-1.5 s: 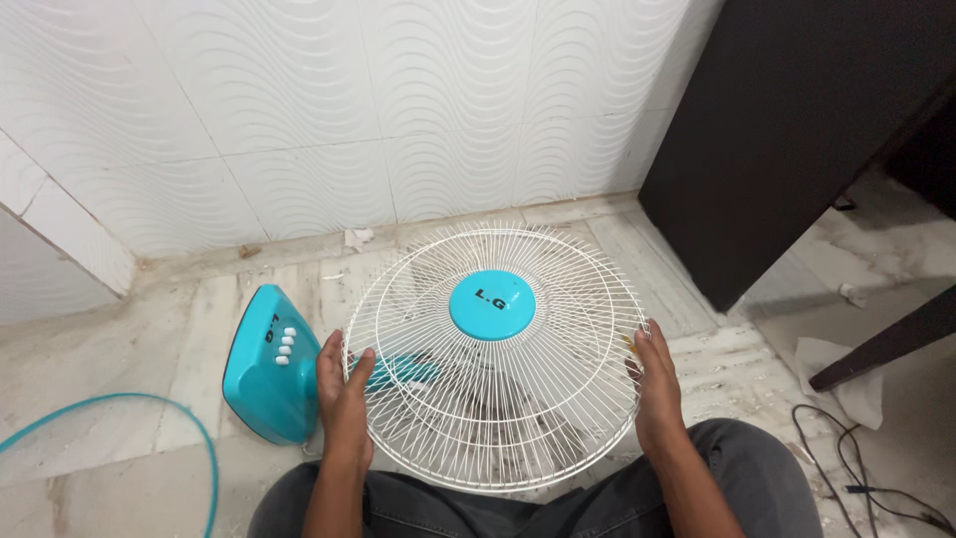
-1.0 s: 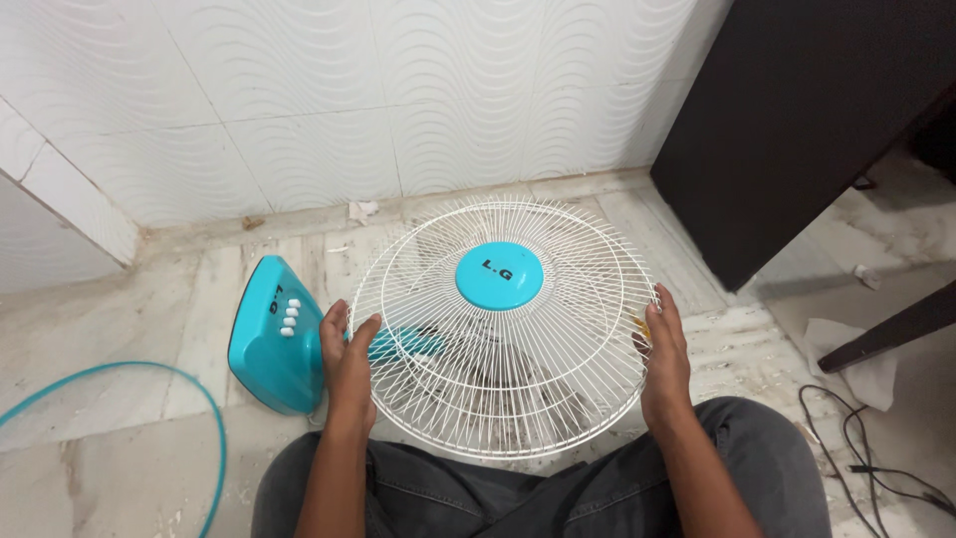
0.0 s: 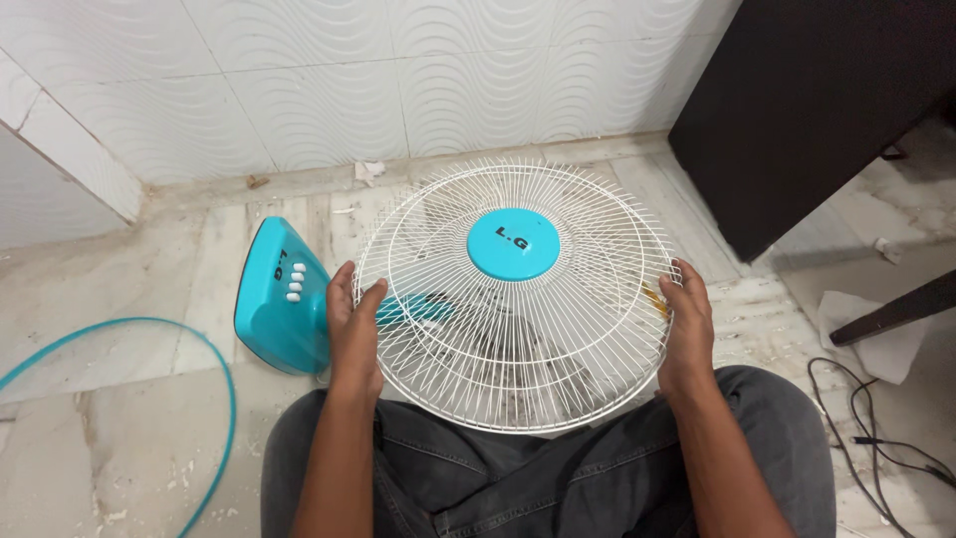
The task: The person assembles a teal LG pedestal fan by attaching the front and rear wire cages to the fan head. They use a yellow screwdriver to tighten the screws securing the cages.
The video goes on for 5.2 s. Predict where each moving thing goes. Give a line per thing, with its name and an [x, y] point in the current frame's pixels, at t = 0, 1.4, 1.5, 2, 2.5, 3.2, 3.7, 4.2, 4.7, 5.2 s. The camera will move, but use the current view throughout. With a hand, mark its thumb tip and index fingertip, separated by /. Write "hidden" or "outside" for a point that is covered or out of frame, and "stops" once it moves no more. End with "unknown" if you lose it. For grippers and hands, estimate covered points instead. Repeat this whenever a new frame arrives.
teal plastic rim ring: [102, 445] [102, 445] [102, 445] [102, 445] [102, 445] [102, 445] [102, 445] [102, 445] outside outside
left hand: [381, 283]/[352, 263] [385, 290]/[352, 267] [384, 291]/[350, 269] [381, 289]/[347, 268] [381, 288]/[347, 272] [359, 284]/[322, 260] [270, 321]/[237, 303] [164, 514]/[142, 513] outside [166, 441]/[175, 434]
right hand: [668, 280]/[667, 258] [681, 287]/[681, 264] [683, 285]/[681, 266] [675, 281]/[678, 263] [677, 279]/[683, 263] [604, 263]/[628, 224] [385, 310]/[398, 254] [200, 487]/[192, 430] [221, 492]/[210, 447] [452, 260]/[434, 238]

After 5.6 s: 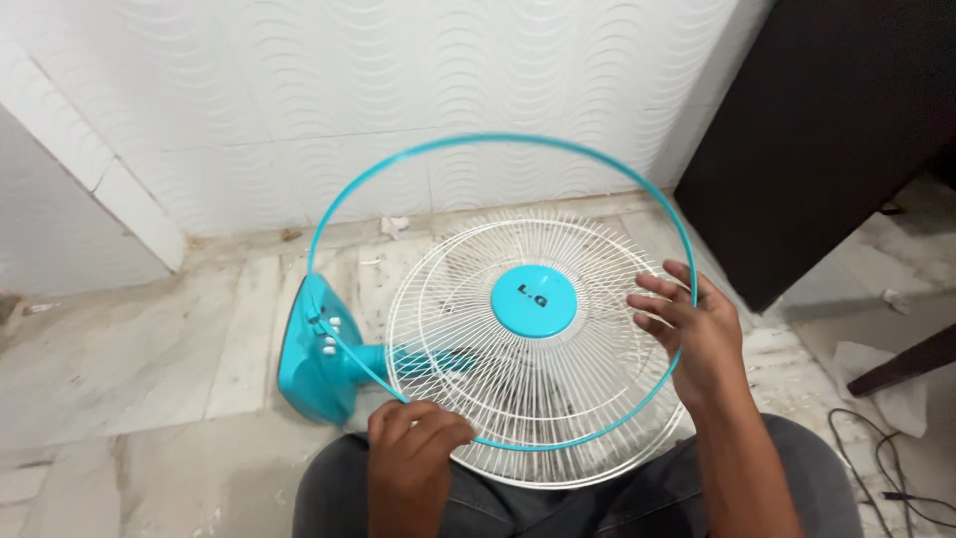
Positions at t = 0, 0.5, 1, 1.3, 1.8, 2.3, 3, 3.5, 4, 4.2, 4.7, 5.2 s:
white wire front cage with teal LG badge: [536, 339] [536, 339] [534, 329] [533, 318] [485, 312] [125, 400] outside outside [148, 459] stops
teal plastic rim ring: [502, 291] [545, 326] [539, 322] [528, 314] [485, 321] [21, 459] outside outside outside outside [446, 267] [508, 307]
left hand: [452, 437]/[462, 431] [463, 405]/[450, 395] [421, 352]/[392, 332] [420, 344]/[387, 323] [348, 377]/[321, 342] outside outside outside outside outside [284, 293]/[296, 300] [368, 338]/[370, 344]
right hand: [664, 294]/[667, 264] [696, 322]/[681, 308] [687, 322]/[679, 313] [673, 328]/[669, 316] [647, 299]/[647, 291] [340, 332]/[351, 294] [114, 524]/[125, 516] [163, 528]/[176, 522] [217, 412]/[215, 381] [324, 327]/[336, 286] [625, 233]/[616, 242] [663, 277]/[664, 272]

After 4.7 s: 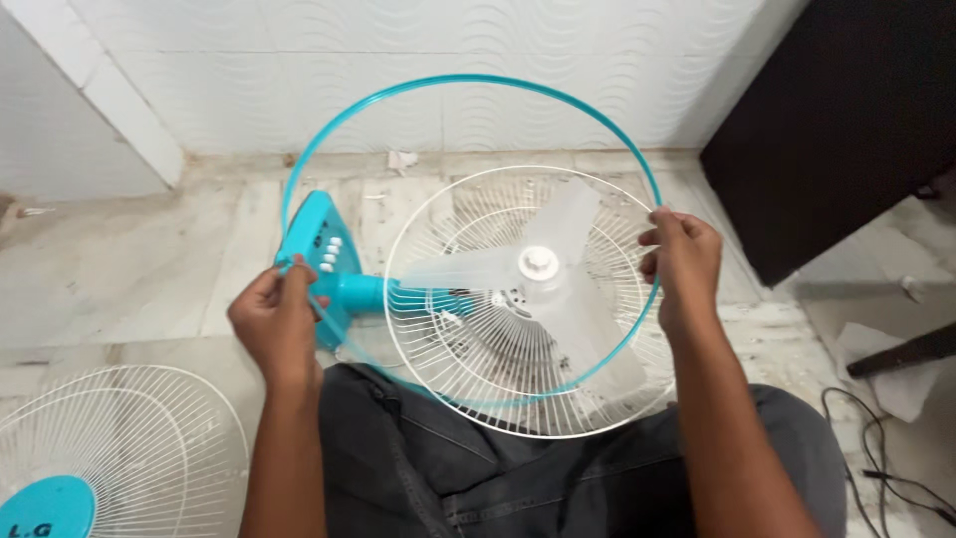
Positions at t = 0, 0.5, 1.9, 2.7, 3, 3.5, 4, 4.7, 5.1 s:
teal plastic rim ring: [472, 239] [529, 288] [532, 314] stops
left hand: [299, 260]/[311, 268] [383, 309]/[385, 315] [393, 338]/[392, 331] [396, 333]/[395, 328] [397, 334]/[397, 329] [397, 338]/[396, 328] [398, 342]/[398, 331] [398, 356]/[394, 338] [401, 359]/[399, 343]
right hand: [661, 210]/[648, 219] [692, 257]/[692, 252] [689, 285]/[684, 280] [692, 281]/[688, 275] [692, 282]/[688, 276] [692, 282]/[688, 276] [690, 287]/[684, 280] [684, 298]/[681, 288] [680, 315]/[677, 294]

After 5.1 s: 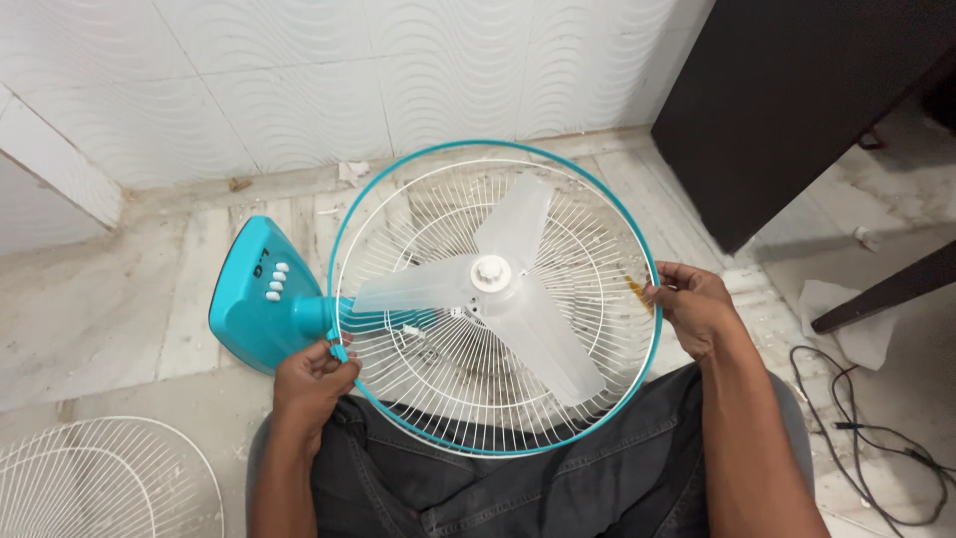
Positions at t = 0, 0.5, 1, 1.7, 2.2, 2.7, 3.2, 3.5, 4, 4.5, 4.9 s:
teal plastic rim ring: [494, 297] [497, 298] [503, 307] [498, 306] [496, 308] [494, 303] [491, 296] [496, 298] [501, 305] [493, 299] [488, 274]
yellow screwdriver: [638, 291] [638, 291] [638, 291] [638, 291] [638, 291] [638, 291] [638, 291] [650, 272] [670, 238] [677, 270] [658, 197]
left hand: [357, 361]/[356, 344] [359, 358]/[357, 340] [368, 383]/[355, 333] [359, 355]/[332, 319] [355, 338]/[342, 313] [357, 345]/[345, 310] [358, 338]/[341, 315] [360, 340]/[347, 321] [359, 345]/[356, 331] [369, 356]/[369, 348] [392, 353]/[403, 344]
right hand: [646, 293]/[643, 271] [648, 290]/[649, 271] [647, 313]/[649, 279] [650, 283]/[647, 269] [649, 271]/[646, 264] [645, 253]/[638, 244] [639, 245]/[631, 256] [613, 273]/[614, 288] [664, 245]/[641, 268] [642, 279]/[648, 283] [630, 211]/[626, 221]

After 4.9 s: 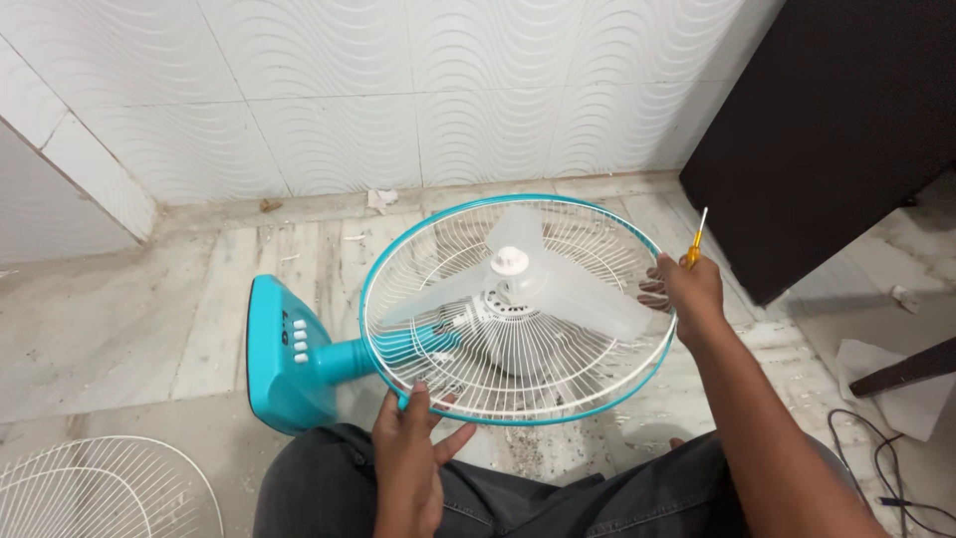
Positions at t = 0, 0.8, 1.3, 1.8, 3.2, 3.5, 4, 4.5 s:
teal plastic rim ring: [518, 309] [511, 282] [480, 263] [513, 287] [523, 298] [527, 299] stops
yellow screwdriver: [696, 244] [693, 207] [644, 166] [689, 223] [712, 221] [716, 228] stops
teal fan body with blades and rear cage: [445, 326] [425, 304] [425, 304] [439, 295] [450, 302] [453, 304] [460, 310] [459, 315]
left hand: [421, 383]/[431, 375] [450, 361]/[446, 353] [428, 322]/[488, 334] [360, 309]/[357, 305] [393, 322]/[376, 289] [397, 330]/[362, 318] [452, 376]/[427, 371] [455, 382]/[427, 373]
right hand: [663, 256]/[657, 265] [655, 213]/[659, 220] [606, 215]/[627, 188] [655, 262]/[667, 241] [668, 251]/[693, 252] [672, 265]/[698, 258] [677, 267]/[701, 262] [675, 270]/[703, 264]

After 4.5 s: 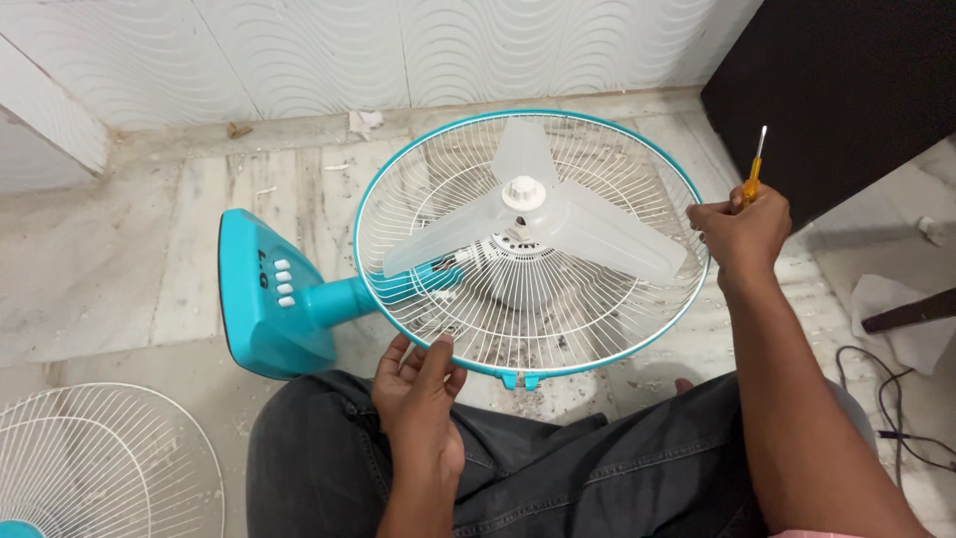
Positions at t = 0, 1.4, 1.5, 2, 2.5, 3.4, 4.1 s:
teal plastic rim ring: [530, 244] [532, 248] [528, 246] [532, 258] [524, 264] stops
yellow screwdriver: [754, 169] [750, 230] [747, 230] [649, 321] [521, 447] [406, 421] [414, 427]
teal fan body with blades and rear cage: [448, 266] [447, 270] [445, 269] [450, 289] stops
left hand: [445, 341]/[415, 330] [514, 374]/[453, 356] [512, 376]/[452, 355] [475, 387]/[456, 374] [459, 398]/[445, 382] [352, 417]/[347, 412] [367, 419]/[361, 416]
right hand: [695, 212]/[730, 205] [694, 245]/[721, 261] [699, 239]/[721, 271] [647, 352]/[635, 367] [511, 454]/[508, 441] [525, 403]/[521, 420] [525, 406]/[525, 429]

